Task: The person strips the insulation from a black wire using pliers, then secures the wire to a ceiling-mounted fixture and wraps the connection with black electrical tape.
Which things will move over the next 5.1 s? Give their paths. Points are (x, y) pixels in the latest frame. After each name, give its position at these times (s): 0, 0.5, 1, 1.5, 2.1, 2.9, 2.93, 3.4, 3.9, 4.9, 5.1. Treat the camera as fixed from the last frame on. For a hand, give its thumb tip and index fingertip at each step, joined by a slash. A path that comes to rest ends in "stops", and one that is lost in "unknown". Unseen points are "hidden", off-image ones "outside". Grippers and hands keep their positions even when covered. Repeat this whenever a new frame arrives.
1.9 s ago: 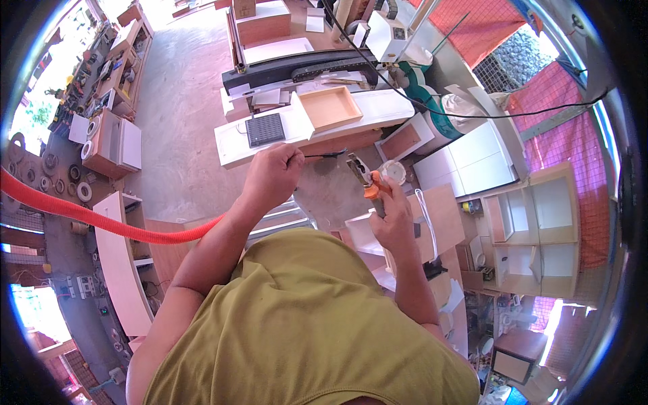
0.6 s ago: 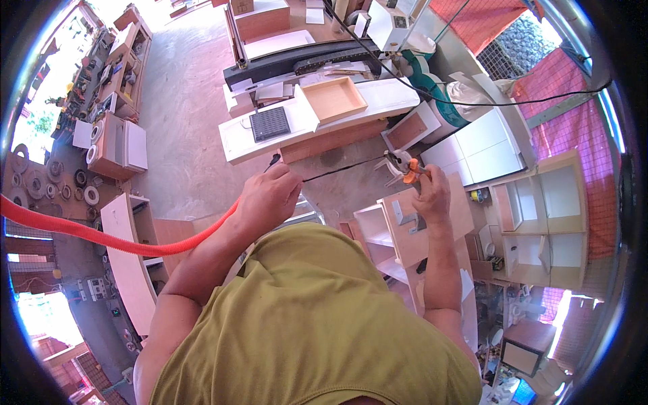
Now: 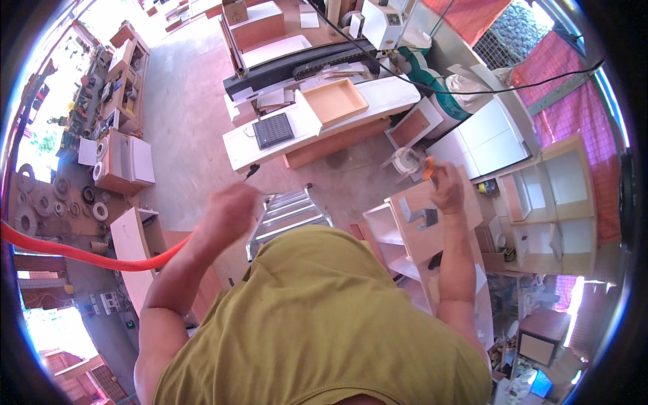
orange-handled pliers: (427, 168) (411, 182) (373, 186) (366, 186) (383, 178) (373, 192) (373, 199) (384, 199) (355, 189) (401, 195) (391, 199)
black wire: (265, 194) (257, 148) (286, 149) (296, 148) (324, 148) (319, 148) (318, 150) (319, 143) (328, 157) (335, 140) (337, 136)
red corrugated conduit: (96, 259) (87, 250) (105, 243) (117, 243) (125, 232) (123, 236) (123, 237) (131, 211) (124, 204) (131, 207) (136, 196)
short black wire offcut: hidden hidden (378, 162) (374, 164) (385, 157) (389, 171) (378, 177) (355, 195) hidden hidden hidden
left hand: (245, 189)/(244, 191) (250, 153)/(251, 155) (278, 153)/(280, 152) (286, 152)/(289, 152) (309, 154)/(308, 153) (307, 153)/(305, 152) (308, 156)/(306, 154) (326, 159)/(321, 160) (336, 172)/(330, 170) (333, 155)/(322, 148) (334, 145)/(325, 146)
right hand: (436, 182)/(436, 171) (409, 200)/(407, 184) (375, 217)/(364, 201) (376, 225)/(354, 202) (401, 210)/(392, 194) (370, 216)/(363, 210) (375, 218)/(371, 213) (394, 218)/(395, 208) (358, 221)/(350, 210) (390, 223)/(389, 215) (377, 219)/(378, 214)

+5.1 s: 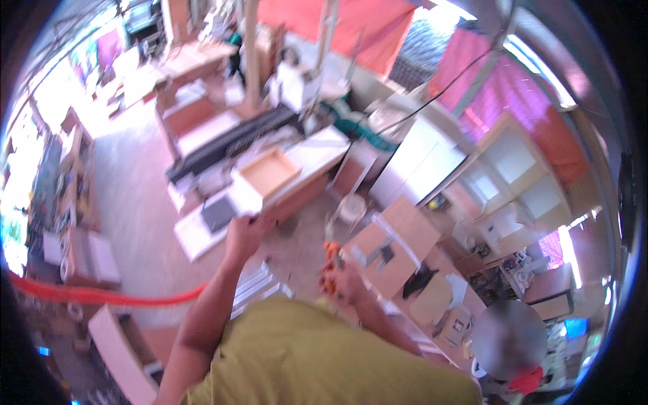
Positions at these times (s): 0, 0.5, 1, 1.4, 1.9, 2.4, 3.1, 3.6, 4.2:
orange-handled pliers: (331, 251) (334, 244) (317, 243) (309, 235) (308, 237) (311, 236) (313, 235) (309, 240) (339, 221)
black wire: (265, 211) (266, 200) (277, 204) (282, 214) (285, 221) (287, 224) (290, 224) (289, 229) (269, 218)
red corrugated conduit: (106, 297) (102, 298) (120, 319) (129, 322) (133, 323) (134, 324) (133, 323) (130, 320) (123, 322)
left hand: (264, 219)/(258, 222) (253, 203)/(253, 205) (263, 210)/(262, 211) (271, 220)/(266, 220) (273, 227)/(268, 228) (276, 230)/(273, 231) (276, 234)/(274, 232) (275, 237)/(273, 237) (259, 226)/(258, 227)
right hand: (324, 273)/(325, 268) (326, 269)/(324, 263) (322, 278)/(309, 260) (314, 272)/(300, 251) (312, 272)/(299, 251) (314, 272)/(306, 259) (314, 267)/(313, 257) (301, 261)/(306, 255) (333, 237)/(333, 234)

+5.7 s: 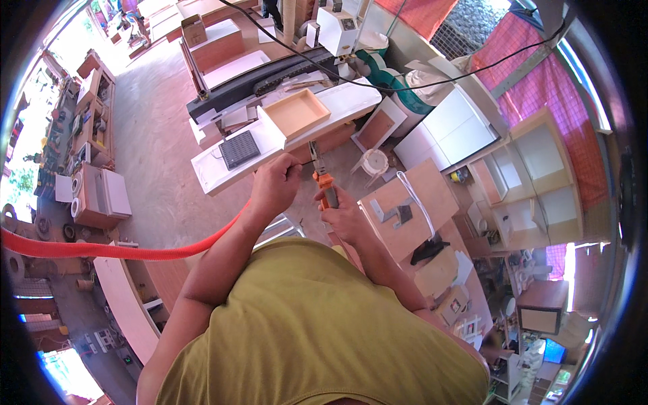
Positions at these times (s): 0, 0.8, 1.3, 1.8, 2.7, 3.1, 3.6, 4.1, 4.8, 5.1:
orange-handled pliers: (323, 179) (320, 186) (353, 176) (325, 174) (324, 171) (348, 170) (321, 171) (340, 168) (326, 183) (339, 163)
black wire: (307, 163) (309, 165) (329, 196) (314, 148) (314, 144) (321, 193) (308, 145) (314, 194) (305, 177) (309, 191)
red corrugated conduit: (127, 253) (115, 245) (100, 197) (117, 228) (113, 226) (77, 194) (108, 232) (53, 219) (66, 243) (56, 226)
left hand: (297, 168)/(296, 166) (301, 167)/(300, 167) (322, 192)/(323, 193) (306, 153)/(305, 151) (303, 151)/(300, 150) (312, 187)/(312, 186) (295, 154)/(293, 153) (302, 191)/(304, 190) (294, 176)/(297, 175) (296, 187)/(300, 188)
right hand: (322, 212)/(319, 200) (307, 221)/(314, 213) (352, 140)/(357, 140) (322, 211)/(316, 213) (326, 208)/(313, 214) (350, 125)/(359, 121) (323, 221)/(318, 221) (339, 110)/(347, 120) (323, 197)/(328, 184) (336, 123)/(349, 117)

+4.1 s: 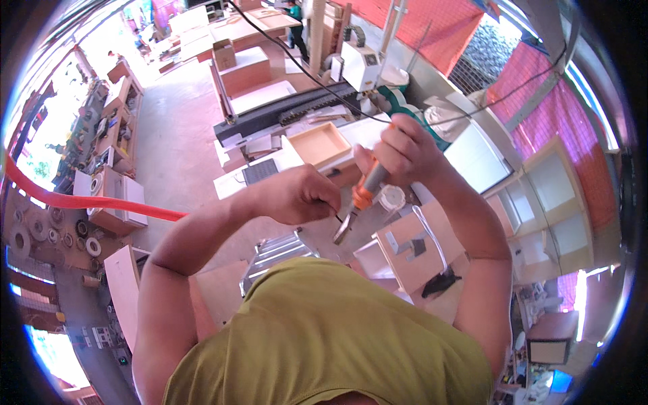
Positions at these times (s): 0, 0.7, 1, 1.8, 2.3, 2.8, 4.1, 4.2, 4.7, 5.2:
orange-handled pliers: (362, 196) (348, 211) (361, 192) (358, 195) (336, 195) (345, 203) (329, 206) (329, 206) (328, 208) (326, 211)
black wire: (338, 218) (331, 202) (334, 214) (331, 217) (318, 171) (315, 171) (316, 187) stops
red corrugated conduit: (89, 201) (96, 227) (91, 209) (88, 205) (93, 235) (98, 236) (121, 243) stops
left hand: (327, 214)/(330, 214) (321, 201)/(324, 200) (323, 210)/(327, 211) (319, 215)/(323, 214) (306, 180)/(305, 182) (303, 176)/(300, 177) (308, 190)/(304, 190) stops
right hand: (365, 145)/(372, 154) (344, 224)/(350, 212) (361, 156)/(373, 151) (357, 166)/(368, 154) (335, 231)/(335, 228) (345, 241)/(340, 233) (327, 240)/(328, 234) stops

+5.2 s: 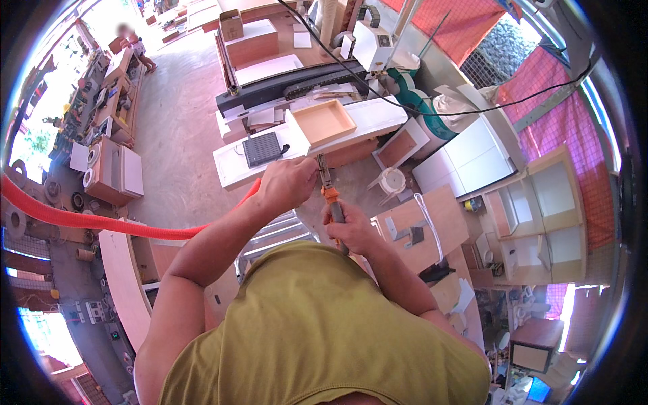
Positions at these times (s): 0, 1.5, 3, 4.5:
orange-handled pliers: (330, 193) (332, 192) (336, 167) (326, 179)
black wire: (319, 169) (318, 172) (317, 155) (307, 165)
red corrugated conduit: (111, 225) (111, 226) (96, 222) (94, 226)
right hand: (327, 227)/(328, 222) (329, 227)/(330, 222) (334, 202)/(333, 196) (328, 214)/(326, 208)

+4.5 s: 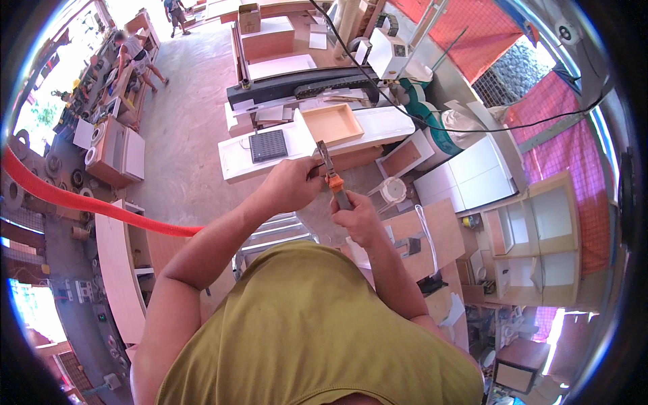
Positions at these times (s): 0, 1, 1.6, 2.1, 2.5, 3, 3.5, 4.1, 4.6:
orange-handled pliers: (335, 182) (394, 185) (378, 193) (370, 196) (351, 207) (348, 217) (356, 215) (355, 214) (370, 184)
black wire: (318, 166) (304, 162) (303, 167) (287, 159) (289, 170) (296, 181) (300, 181) (303, 179) (312, 174)
red corrugated conduit: (95, 206) (98, 210) (94, 224) (88, 229) (80, 226) (77, 222) (77, 214) (78, 213) (83, 202)
left hand: (321, 178)/(313, 177) (300, 170)/(299, 176) (289, 169)/(288, 168) (274, 159)/(276, 158) (276, 166)/(277, 166) (281, 174)/(284, 173) (287, 175)/(286, 174) (287, 172)/(289, 173) (298, 176)/(298, 176)
right hand: (334, 216)/(333, 210) (391, 201)/(386, 196) (384, 229)/(375, 221) (383, 235)/(367, 219) (374, 241)/(357, 233) (385, 241)/(363, 243) (389, 241)/(378, 238) (391, 239)/(376, 237) (391, 198)/(389, 191)

